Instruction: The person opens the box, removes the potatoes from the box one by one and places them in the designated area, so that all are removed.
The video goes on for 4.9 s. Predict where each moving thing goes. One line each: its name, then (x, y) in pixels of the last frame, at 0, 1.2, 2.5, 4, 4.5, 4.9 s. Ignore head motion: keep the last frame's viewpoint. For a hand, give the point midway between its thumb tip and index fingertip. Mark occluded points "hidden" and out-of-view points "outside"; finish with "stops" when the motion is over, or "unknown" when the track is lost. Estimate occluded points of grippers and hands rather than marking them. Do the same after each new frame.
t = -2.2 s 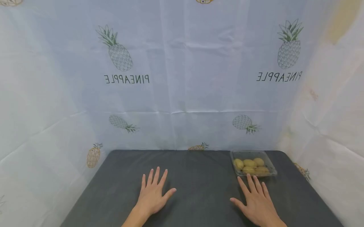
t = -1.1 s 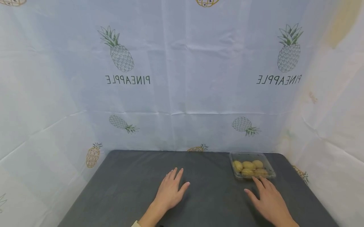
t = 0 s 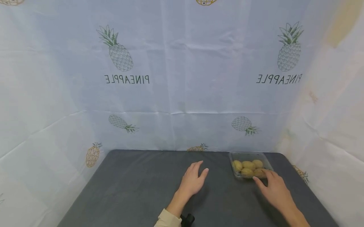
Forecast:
clear plastic clamshell box: (251, 166) (251, 166) (247, 166) (224, 167) (216, 166) (209, 166)
oval yellow potato: (248, 165) (248, 165) (245, 165) (224, 166) (214, 166) (208, 166)
round yellow potato: (237, 165) (237, 165) (234, 165) (213, 166) (204, 166) (197, 166)
yellow potato with dark spots: (247, 172) (247, 172) (243, 173) (221, 174) (212, 174) (205, 173)
left hand: (206, 167) (228, 167) (236, 167) (214, 168) (204, 168) (197, 168)
right hand: (260, 176) (268, 169) (265, 170) (241, 172) (231, 172) (224, 171)

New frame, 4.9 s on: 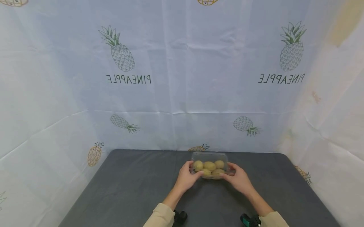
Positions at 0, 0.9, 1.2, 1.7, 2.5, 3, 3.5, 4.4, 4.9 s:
clear plastic clamshell box: (210, 166) (199, 165) stops
oval yellow potato: (209, 166) (199, 164) stops
round yellow potato: (198, 166) (188, 164) stops
yellow potato with dark spots: (206, 173) (195, 172) stops
left hand: (198, 168) (187, 166) stops
right hand: (225, 171) (213, 169) (213, 170) (208, 169) (207, 169) (207, 168) (207, 165) (207, 161) (211, 156)

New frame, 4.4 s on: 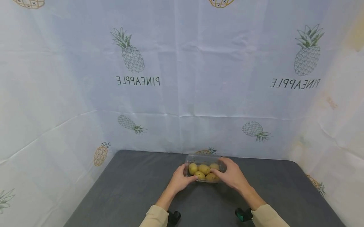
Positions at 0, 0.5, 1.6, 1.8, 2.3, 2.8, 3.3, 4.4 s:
right hand: (215, 165) (219, 161) (223, 153) (223, 151) (223, 149) (222, 152) (223, 156) (208, 164)

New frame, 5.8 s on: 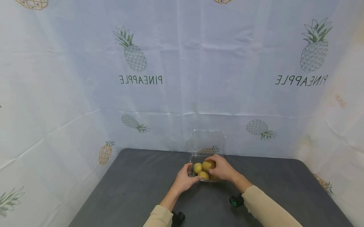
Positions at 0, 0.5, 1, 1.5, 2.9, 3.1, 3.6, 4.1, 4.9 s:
oval yellow potato: (208, 166) (211, 168) (218, 169) (228, 169) (236, 165) stops
right hand: (207, 168) (210, 169) (217, 171) (227, 169) (237, 166) (237, 166) (238, 166) (234, 163) (216, 162)

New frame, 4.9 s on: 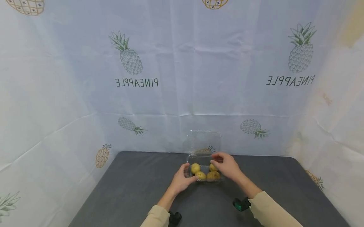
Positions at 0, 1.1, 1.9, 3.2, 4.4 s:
round yellow potato: (195, 168) (195, 168) (195, 168) (212, 165) (239, 164)
right hand: (212, 161) (194, 165) (193, 168) (210, 165) (238, 163)

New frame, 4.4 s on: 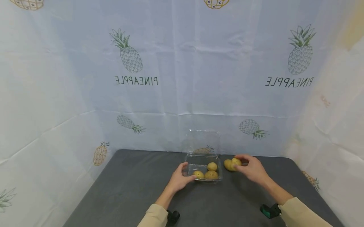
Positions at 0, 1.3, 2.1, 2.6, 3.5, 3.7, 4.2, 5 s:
right hand: (236, 163) (243, 166) (243, 167) (237, 163) (215, 167) (211, 169) (202, 171) (197, 174)

